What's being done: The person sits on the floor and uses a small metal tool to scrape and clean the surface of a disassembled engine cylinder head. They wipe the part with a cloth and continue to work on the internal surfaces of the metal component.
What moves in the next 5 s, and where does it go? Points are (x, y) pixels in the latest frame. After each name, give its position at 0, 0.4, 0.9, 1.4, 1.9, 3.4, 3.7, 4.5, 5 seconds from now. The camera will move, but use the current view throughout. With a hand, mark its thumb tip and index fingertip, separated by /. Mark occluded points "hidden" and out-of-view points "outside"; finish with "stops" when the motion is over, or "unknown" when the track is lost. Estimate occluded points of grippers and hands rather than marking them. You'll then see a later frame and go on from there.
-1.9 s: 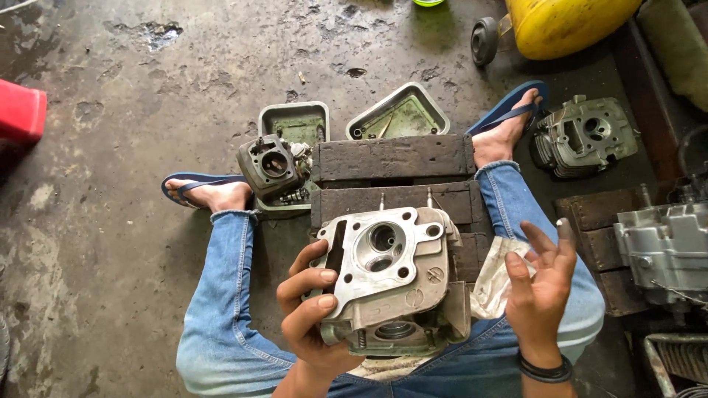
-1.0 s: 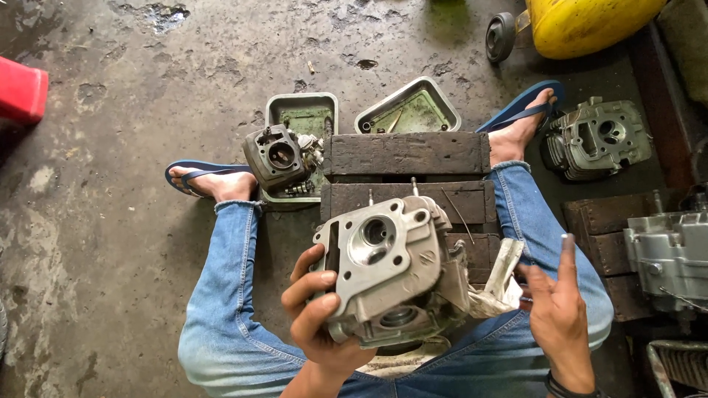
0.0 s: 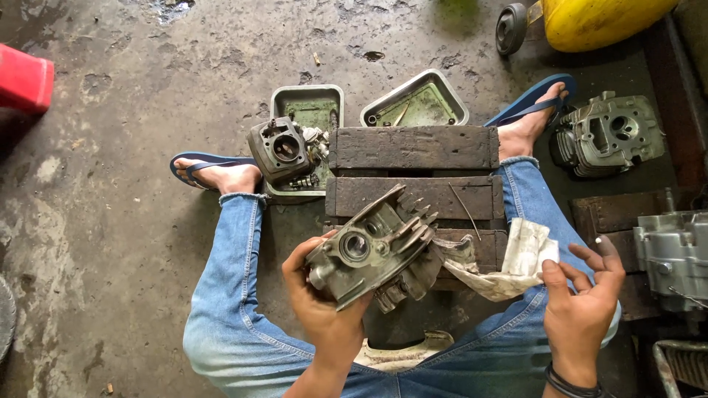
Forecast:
silver engine cylinder head: (374, 250) (375, 238) (416, 189) (411, 186) (412, 187) (411, 178) (412, 179) (414, 174) (417, 175)
dirty white cloth: (507, 265) (540, 245) stops
left hand: (380, 285)/(319, 244) (390, 268)/(330, 230) (404, 216)/(405, 181) (416, 206)/(397, 179) (414, 206)/(400, 181) (405, 213)/(402, 168) (409, 214)/(403, 168) (424, 217)/(402, 166) (427, 217)/(408, 165)
right hand: (547, 267)/(600, 240) (568, 272)/(606, 244) (451, 265)/(458, 213) (435, 233)/(432, 198) (451, 223)/(429, 191) (456, 211)/(426, 184) (456, 208)/(428, 183) (443, 220)/(431, 183) (458, 193)/(437, 182)

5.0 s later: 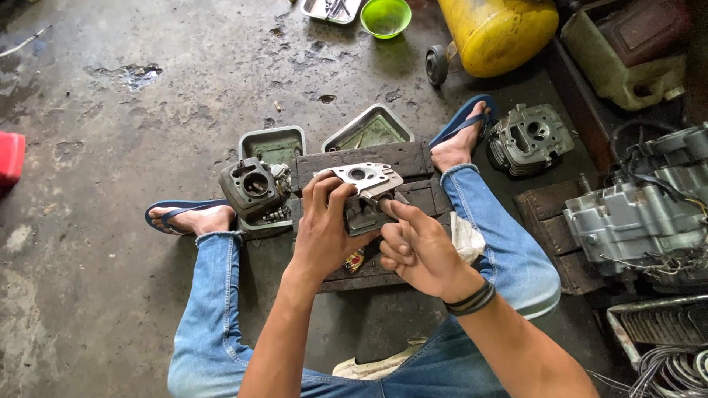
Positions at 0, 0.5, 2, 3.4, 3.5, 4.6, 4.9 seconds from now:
silver engine cylinder head: (364, 196) (371, 196) (416, 167) (422, 178) stops
left hand: (379, 232)/(355, 188) (383, 235)/(366, 186) (426, 165)/(433, 135) (440, 181)/(452, 154) stops
right hand: (397, 205)/(384, 201) (406, 236)/(393, 206) (435, 213)/(423, 195) (448, 226)/(429, 205) (449, 228)/(428, 204) (450, 229)/(432, 208) (452, 222)/(438, 209)

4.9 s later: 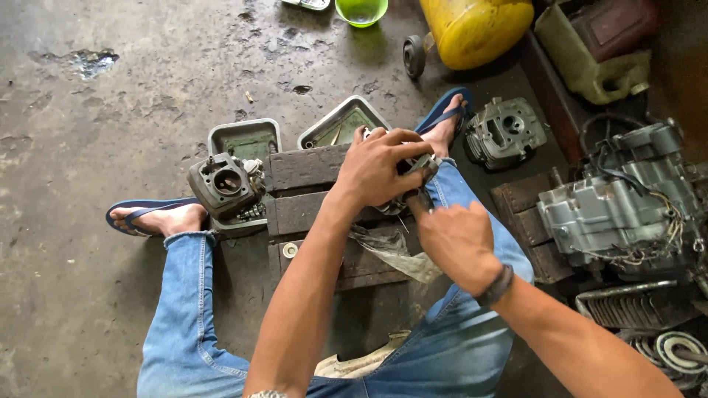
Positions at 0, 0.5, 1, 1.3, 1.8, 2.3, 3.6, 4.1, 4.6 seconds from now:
left hand: (422, 175)/(434, 145) (423, 169)/(429, 148) (422, 158)/(423, 141) (422, 158)/(422, 143) (420, 160)/(420, 144) (419, 163)/(420, 145) stops
right hand: (434, 217)/(420, 205) (432, 217)/(412, 201) (431, 212)/(415, 195) (428, 212)/(408, 189) (425, 214)/(405, 191) (419, 218)/(406, 195) (436, 204)/(409, 184) (431, 199)/(430, 201) (431, 206)/(420, 199)

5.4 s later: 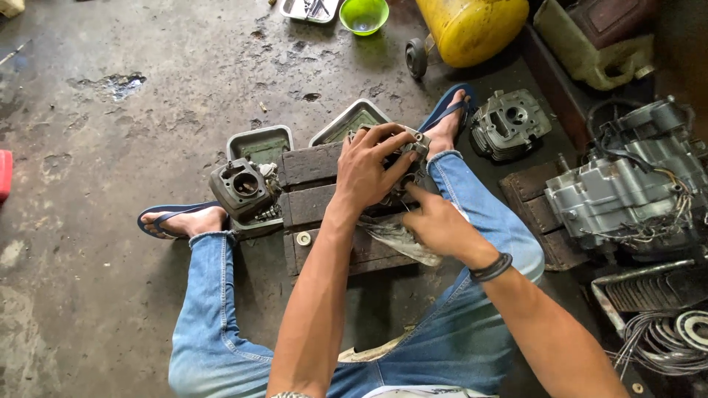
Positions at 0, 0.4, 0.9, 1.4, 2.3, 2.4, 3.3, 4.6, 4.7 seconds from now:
silver engine cylinder head: (397, 166) (394, 168) (385, 165) (389, 173) (384, 180) (384, 180) (368, 182) (350, 188) (350, 189)
left hand: (412, 155)/(413, 139) (408, 158)/(406, 143) (399, 174)/(398, 154) (415, 171)/(410, 140) (408, 180)/(404, 149) (409, 180)/(404, 150) (394, 186)/(388, 155) (368, 190)/(345, 168) (368, 188)/(345, 168)
right hand: (399, 227)/(398, 192) (422, 192)/(416, 197) (421, 200)/(403, 189) (429, 202)/(417, 215) (412, 216)/(402, 223) (409, 218)/(398, 222) (386, 237)/(374, 199) (359, 244)/(359, 211) (365, 249)/(363, 212)

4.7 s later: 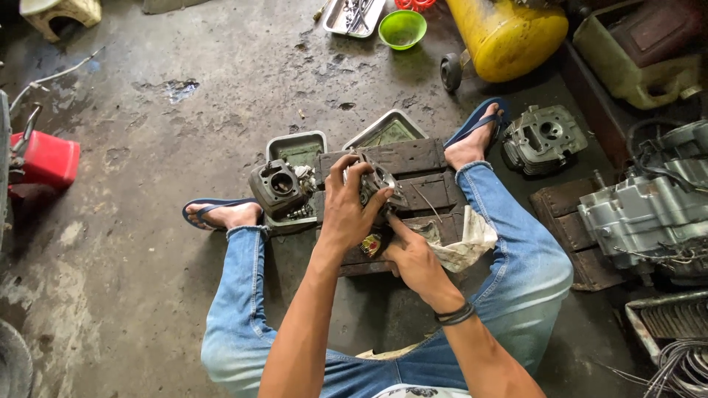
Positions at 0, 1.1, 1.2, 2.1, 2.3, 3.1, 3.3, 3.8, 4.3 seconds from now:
right hand: (387, 251)/(386, 215) (394, 241)/(386, 212) (393, 241)/(384, 216) (395, 237)/(386, 216) (397, 238)/(386, 218) (398, 238)/(387, 218) (394, 239)/(385, 216) (393, 236)/(384, 214) (398, 228)/(389, 208)

